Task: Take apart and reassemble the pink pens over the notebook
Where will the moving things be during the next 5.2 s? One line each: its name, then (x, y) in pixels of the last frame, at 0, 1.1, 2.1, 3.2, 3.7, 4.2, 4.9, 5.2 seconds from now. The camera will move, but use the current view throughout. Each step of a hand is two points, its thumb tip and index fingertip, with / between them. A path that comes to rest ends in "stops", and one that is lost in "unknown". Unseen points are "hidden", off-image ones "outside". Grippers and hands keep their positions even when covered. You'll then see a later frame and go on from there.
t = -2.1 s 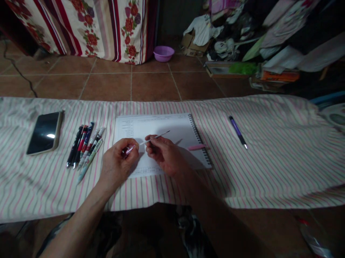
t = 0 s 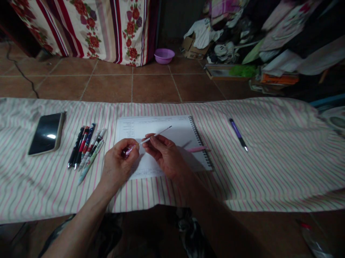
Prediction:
pink pen barrel: (129, 151) (128, 150) (127, 150) (130, 148) (132, 148) (135, 148) (134, 152) (134, 151)
left hand: (137, 147)/(137, 148) (135, 146)/(137, 148) (136, 146)/(136, 147) (135, 147)/(136, 147) (137, 147)/(137, 148) (142, 147)/(142, 147) (145, 147)/(144, 144) (142, 145)/(141, 146)
right hand: (150, 136)/(148, 137) (148, 137)/(149, 137) (150, 138)/(147, 137) (149, 140)/(147, 137) (148, 140)/(147, 139) (145, 143)/(144, 143) (146, 143)/(141, 151) (146, 141)/(140, 137)

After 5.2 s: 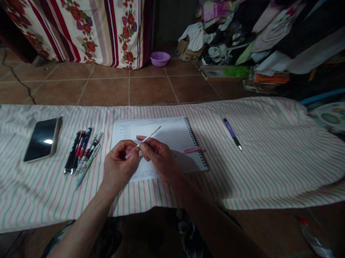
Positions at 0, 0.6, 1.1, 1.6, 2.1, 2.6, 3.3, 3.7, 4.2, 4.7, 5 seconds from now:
pink pen barrel: (129, 154) (134, 153) (139, 151) (142, 151) (140, 149) (142, 154) (138, 165) (137, 165) (135, 166) stops
white pen refill: (149, 138) (151, 137) (156, 138) (156, 138) (153, 137) (151, 138) (153, 140) (152, 139) (152, 139) (149, 139) (147, 138)
left hand: (138, 148)/(136, 148) (145, 149)/(140, 146) (146, 150)/(144, 147) (150, 149)/(146, 146) (148, 147)/(146, 146) (149, 148)/(146, 148) (150, 149)/(148, 157) (151, 151)/(150, 157) (148, 150)/(148, 156) (145, 149)/(146, 154) (145, 148)/(147, 153)
right hand: (141, 144)/(135, 139) (147, 140)/(144, 140) (150, 139)/(152, 145) (149, 142)/(152, 146) (148, 142)/(148, 145) (147, 143)/(146, 146) (148, 143)/(148, 150) (147, 145)/(148, 152) (146, 144)/(147, 152) (149, 142)/(148, 149) (152, 142)/(151, 147)

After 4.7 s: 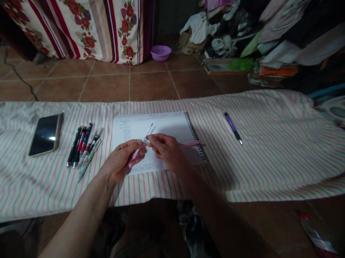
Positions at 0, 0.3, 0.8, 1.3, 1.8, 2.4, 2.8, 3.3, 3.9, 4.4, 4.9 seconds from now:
pink pen barrel: (134, 157) (134, 157) (136, 158) (138, 157) (140, 152) (141, 150) (141, 150) (145, 144) (145, 144) (144, 146) (140, 152)
white pen refill: (148, 133) (146, 132) (150, 133) (154, 131) (157, 130) (157, 128) (156, 129) (155, 128) (154, 130) (155, 130) (158, 131)
left hand: (144, 143)/(145, 147) (144, 142)/(146, 147) (147, 144)/(148, 151) (147, 150)/(150, 150) (143, 142)/(149, 149) (148, 146)/(150, 146) (148, 146)/(149, 146) (149, 145)/(150, 148) (149, 146)/(148, 145) (150, 146)/(149, 147) (147, 147)/(151, 146)

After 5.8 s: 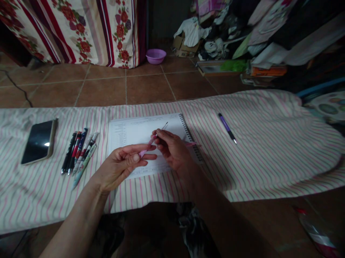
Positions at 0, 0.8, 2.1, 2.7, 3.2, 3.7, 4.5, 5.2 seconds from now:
left hand: (143, 157)/(149, 146) (146, 161)/(150, 148) (143, 163)/(150, 148) (140, 161)/(148, 151) (141, 161)/(147, 151) (139, 161)/(146, 152) (134, 162)/(142, 152) (138, 161)/(144, 150)

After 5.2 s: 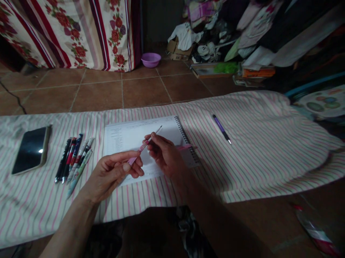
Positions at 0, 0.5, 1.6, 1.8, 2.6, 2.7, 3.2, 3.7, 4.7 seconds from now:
pink pen barrel: (136, 154) (136, 153) (134, 158) (133, 161) (127, 171) (128, 171) (124, 172) stops
white pen refill: (156, 133) (156, 133) (151, 135) (149, 136) (143, 141) (143, 141) (136, 143) stops
left hand: (133, 166)/(139, 155) (131, 165)/(137, 157) (132, 154)/(142, 145) (134, 153)/(141, 148) (139, 152)/(144, 159) (140, 153)/(144, 158) (134, 152)/(137, 157) stops
right hand: (151, 133)/(148, 137) (151, 132)/(148, 137) (146, 138)/(141, 142) (142, 140)/(138, 145) (135, 146)/(132, 154) (135, 147)/(131, 153) (142, 143)/(139, 149) (171, 153)/(167, 152) (165, 144)/(163, 144)

